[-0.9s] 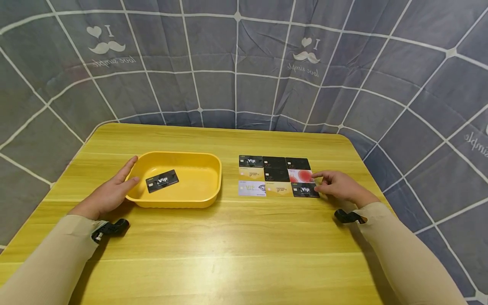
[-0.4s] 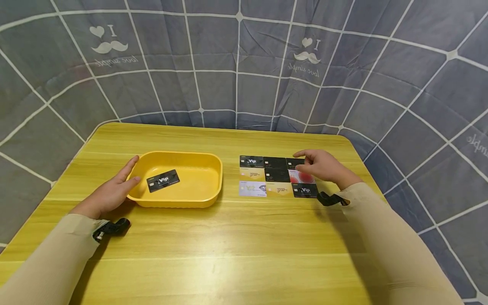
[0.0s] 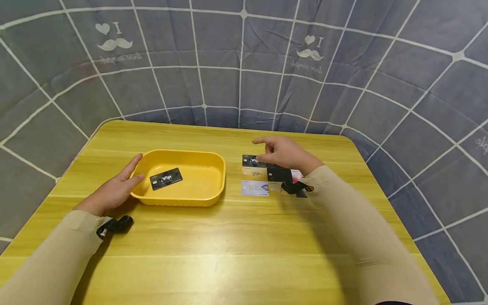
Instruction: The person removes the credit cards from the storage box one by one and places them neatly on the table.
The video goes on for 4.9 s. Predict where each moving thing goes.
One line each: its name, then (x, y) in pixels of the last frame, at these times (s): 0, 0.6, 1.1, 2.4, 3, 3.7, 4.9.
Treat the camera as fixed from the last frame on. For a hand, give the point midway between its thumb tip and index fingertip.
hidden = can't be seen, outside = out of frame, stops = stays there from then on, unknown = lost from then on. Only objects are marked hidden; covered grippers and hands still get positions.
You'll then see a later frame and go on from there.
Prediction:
right hand: (252, 151) (198, 154) (169, 165) (170, 175) stops

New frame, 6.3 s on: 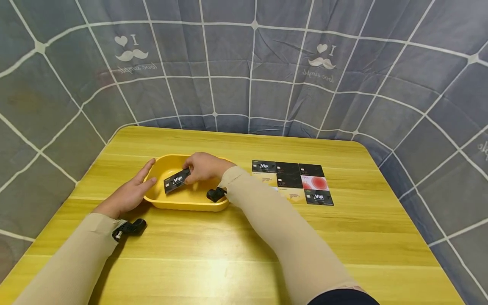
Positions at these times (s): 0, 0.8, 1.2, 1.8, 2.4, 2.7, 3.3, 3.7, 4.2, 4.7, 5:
black VIP card: (178, 180) (243, 163) (264, 185) (267, 203) stops
right hand: (181, 176) (248, 166) (269, 187) (272, 204) stops

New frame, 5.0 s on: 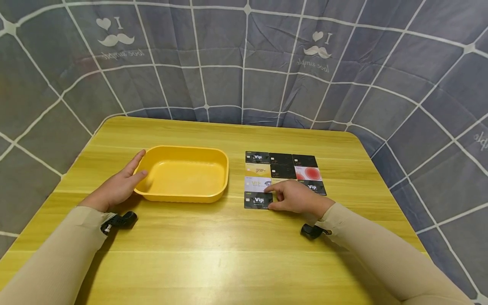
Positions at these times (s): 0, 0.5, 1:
right hand: (263, 201) (269, 197) (274, 194)

